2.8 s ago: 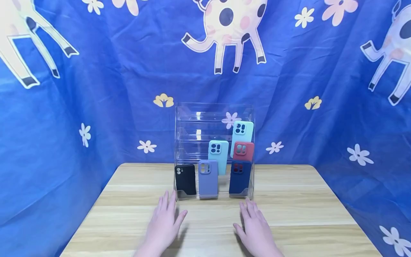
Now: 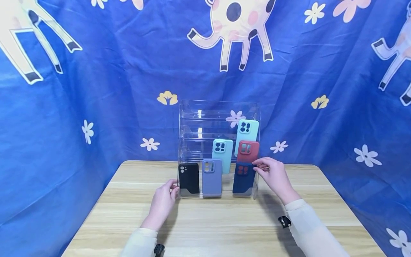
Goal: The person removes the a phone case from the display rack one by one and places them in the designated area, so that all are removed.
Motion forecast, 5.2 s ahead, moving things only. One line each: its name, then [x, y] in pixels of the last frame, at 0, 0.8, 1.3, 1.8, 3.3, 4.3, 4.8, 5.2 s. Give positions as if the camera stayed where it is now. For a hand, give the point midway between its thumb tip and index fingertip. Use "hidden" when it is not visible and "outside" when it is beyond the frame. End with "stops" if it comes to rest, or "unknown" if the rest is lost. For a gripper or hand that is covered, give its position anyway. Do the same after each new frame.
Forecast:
navy blue phone case: [244, 178] [226, 187] [195, 224] [187, 234] stops
right hand: [243, 166] [226, 173] [194, 199] [185, 209] [194, 198] [208, 162] [209, 163] [211, 164]

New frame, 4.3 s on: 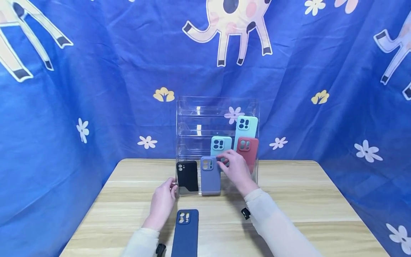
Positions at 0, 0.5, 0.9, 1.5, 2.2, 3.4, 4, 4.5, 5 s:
lavender phone case: [211, 176] [211, 176] [214, 176] [211, 184] [215, 231] [210, 234] stops
right hand: [206, 160] [207, 161] [209, 162] [210, 168] [209, 207] [205, 211] [203, 202] [191, 172] [183, 165]

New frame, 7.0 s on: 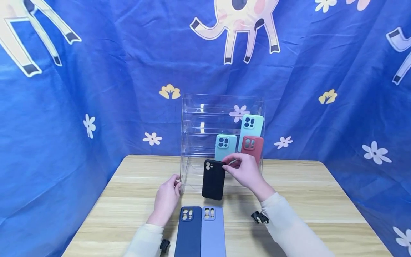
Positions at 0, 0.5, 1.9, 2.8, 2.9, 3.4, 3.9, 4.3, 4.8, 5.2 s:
black phone case: [214, 180] [231, 204] [236, 230] stops
right hand: [211, 165] [228, 183] [230, 209] [229, 212] [229, 212] [237, 185] [250, 147] [252, 139] [251, 142] [251, 143]

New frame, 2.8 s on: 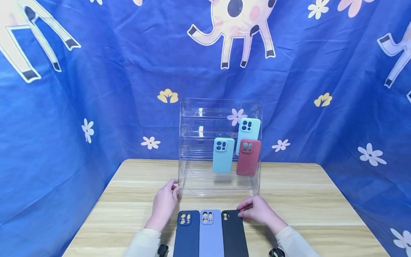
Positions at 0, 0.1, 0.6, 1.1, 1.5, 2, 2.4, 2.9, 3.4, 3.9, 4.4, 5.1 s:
red phone case: [249, 158] [249, 158] [249, 158] [249, 158] [249, 158] [249, 157] [249, 158] [250, 158] [248, 155] [246, 171] [253, 193] [258, 218]
right hand: [228, 215] [228, 215] [235, 188] [247, 150] [250, 142] [249, 145] [249, 145] [250, 147] [254, 146] [249, 158] [252, 175] [254, 196]

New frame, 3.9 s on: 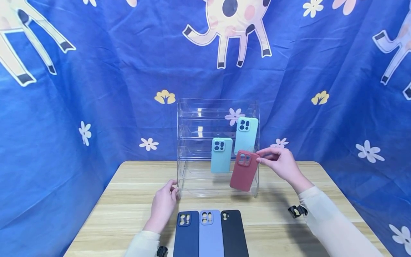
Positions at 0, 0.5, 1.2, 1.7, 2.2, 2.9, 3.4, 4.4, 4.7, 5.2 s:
red phone case: [244, 171] [251, 193] [257, 217] [257, 225] [256, 229] [257, 231] stops
right hand: [247, 157] [251, 175] [253, 196] [251, 202] [249, 207] [247, 209] [244, 200] [222, 144] [219, 140] [220, 142]

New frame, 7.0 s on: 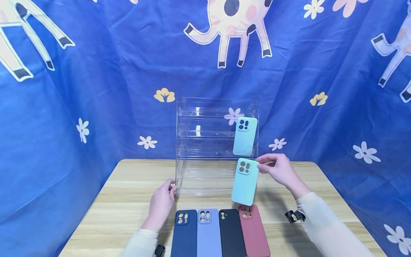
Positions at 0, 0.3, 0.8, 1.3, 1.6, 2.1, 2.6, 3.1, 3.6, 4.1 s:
mint green phone case: [245, 181] [255, 191] [270, 209] [275, 222] [276, 223] [276, 227] stops
right hand: [247, 164] [255, 172] [266, 187] [270, 200] [270, 202] [264, 205] [262, 198] [255, 149] [248, 122] [245, 122]

